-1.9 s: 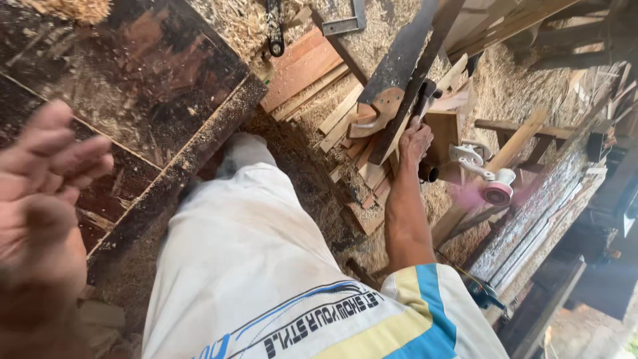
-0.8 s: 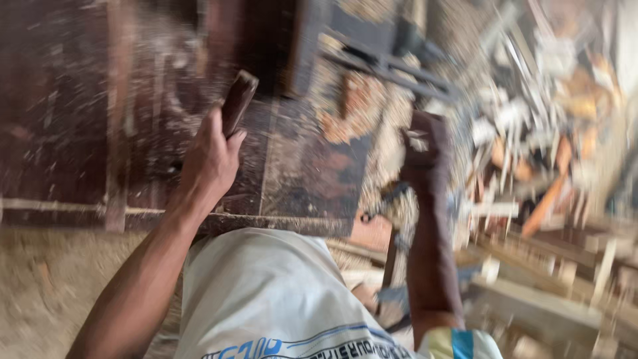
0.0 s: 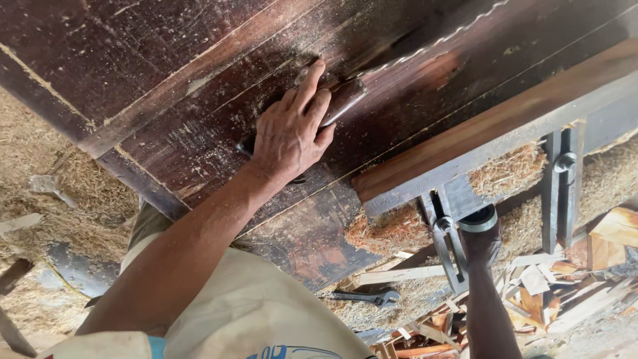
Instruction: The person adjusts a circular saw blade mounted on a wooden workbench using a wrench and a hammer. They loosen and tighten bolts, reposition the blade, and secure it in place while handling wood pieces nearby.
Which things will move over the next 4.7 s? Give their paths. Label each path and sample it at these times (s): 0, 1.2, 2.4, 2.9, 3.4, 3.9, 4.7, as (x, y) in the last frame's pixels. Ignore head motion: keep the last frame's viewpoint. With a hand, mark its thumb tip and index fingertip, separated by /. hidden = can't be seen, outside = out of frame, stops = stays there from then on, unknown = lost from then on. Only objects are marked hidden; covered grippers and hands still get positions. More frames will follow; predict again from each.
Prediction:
circular saw blade: (424, 40) (453, 62) (448, 55) (441, 60) (441, 57) (443, 60) (440, 55)
drill chuck on the saw shaft: (477, 219) (458, 242) (457, 240) (461, 245) (458, 241) stops
left hand: (328, 127)/(321, 94) (328, 144)/(325, 112) (324, 141)/(320, 109) stops
right hand: (458, 223)/(484, 211) (440, 245)/(445, 235) (435, 241)/(454, 229) (439, 245)/(456, 231) (437, 247)/(448, 234) (439, 244)/(459, 229) (447, 241)/(457, 235)

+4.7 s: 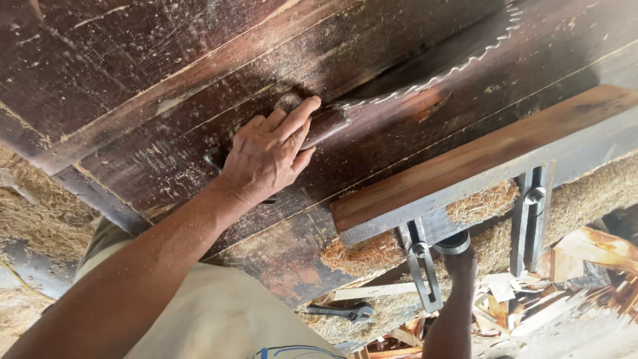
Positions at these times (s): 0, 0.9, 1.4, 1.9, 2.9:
claw hammer: (285, 147) (272, 197) stops
metal try square: hidden hidden (380, 344) (379, 299) (233, 27)
drill chuck on the saw shaft: (453, 243) (470, 240) hidden hidden hidden
left hand: (307, 152)/(302, 119) (333, 112)/(323, 94) unknown
right hand: (439, 243)/(449, 236) (450, 238)/(464, 222) (486, 302)/(490, 299) (369, 295)/(366, 308) (245, 139)/(292, 146)

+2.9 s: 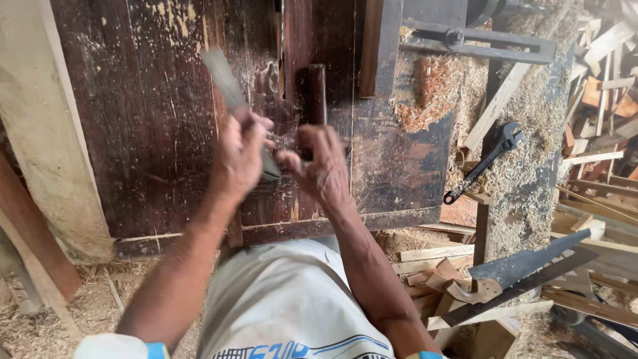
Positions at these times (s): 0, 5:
metal try square: (239, 110) (285, 19)
wooden saw fence with slotted metal arms: (381, 45) (366, 40)
left hand: (259, 119)/(262, 117) (265, 21)/outside
right hand: (290, 151)/(310, 130) (335, 81)/(365, 74)

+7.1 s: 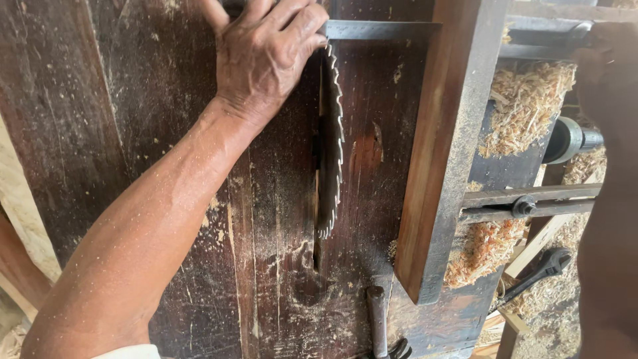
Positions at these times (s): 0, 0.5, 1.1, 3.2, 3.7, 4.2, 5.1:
metal try square: (344, 30) (337, 38) (346, 45) (328, 125) (323, 235) (325, 224) (303, 244)
wooden saw fence with slotted metal arms: (449, 140) (451, 141) (446, 149) (410, 151) (416, 158) (421, 164) (409, 196)
left hand: (311, 39)/(311, 22) (311, 44)/(310, 30) (314, 43)/(310, 31) (326, 124)/(312, 122) (319, 239)/(313, 230) (313, 232)/(314, 225) (296, 238)/(293, 234)
right hand: (582, 60)/(587, 51) (569, 53)/(574, 51) (579, 60)/(587, 55) (566, 45)/(580, 40) unknown

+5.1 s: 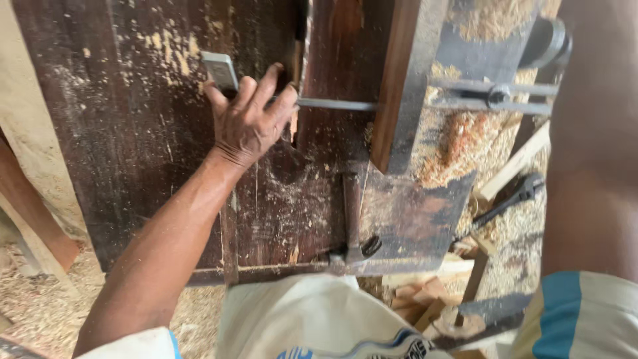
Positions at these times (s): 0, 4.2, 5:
metal try square: (302, 103) (328, 93) (304, 135)
wooden saw fence with slotted metal arms: (407, 80) (405, 180) (564, 69)
left hand: (296, 100)/(293, 87) (308, 93)/(307, 91) (477, 98)/(478, 52)
right hand: (468, 65)/(463, 77) (390, 174)/(401, 170) (457, 178)/(467, 161)

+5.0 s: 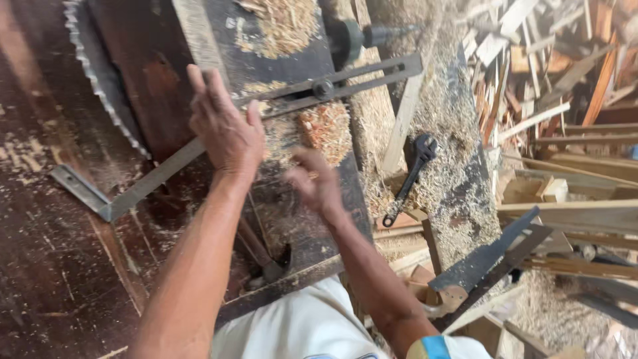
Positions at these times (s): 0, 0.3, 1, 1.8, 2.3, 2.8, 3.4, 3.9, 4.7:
claw hammer: (257, 254) (257, 254) (257, 254) (257, 254) (239, 274) (267, 259) (221, 262) (214, 204) (227, 233)
metal try square: (135, 193) (135, 193) (135, 193) (135, 193) (126, 181) (104, 183) (124, 148) stops
wooden saw fence with slotted metal arms: (202, 50) (233, 43) (243, 60) (222, 88) (156, 161) stops
fence locking bolt: (323, 90) (323, 90) (329, 106) (322, 90) (322, 90) hidden hidden hidden hidden
left hand: (257, 103)/(210, 69) (260, 105)/(209, 73) (256, 108)/(207, 78) (249, 102)/(198, 91) (141, 200)/(111, 180) (88, 197)/(76, 196) (111, 161)/(84, 150) (111, 162)/(91, 151) (109, 160)/(99, 151)
right hand: (290, 171)/(295, 154) (344, 101)/(348, 92) (322, 95)/(324, 111) (291, 247)/(304, 243) (254, 273)/(238, 268) (246, 266)/(263, 259) (211, 287)/(222, 269) (204, 230)/(210, 220) (222, 256)/(230, 237)

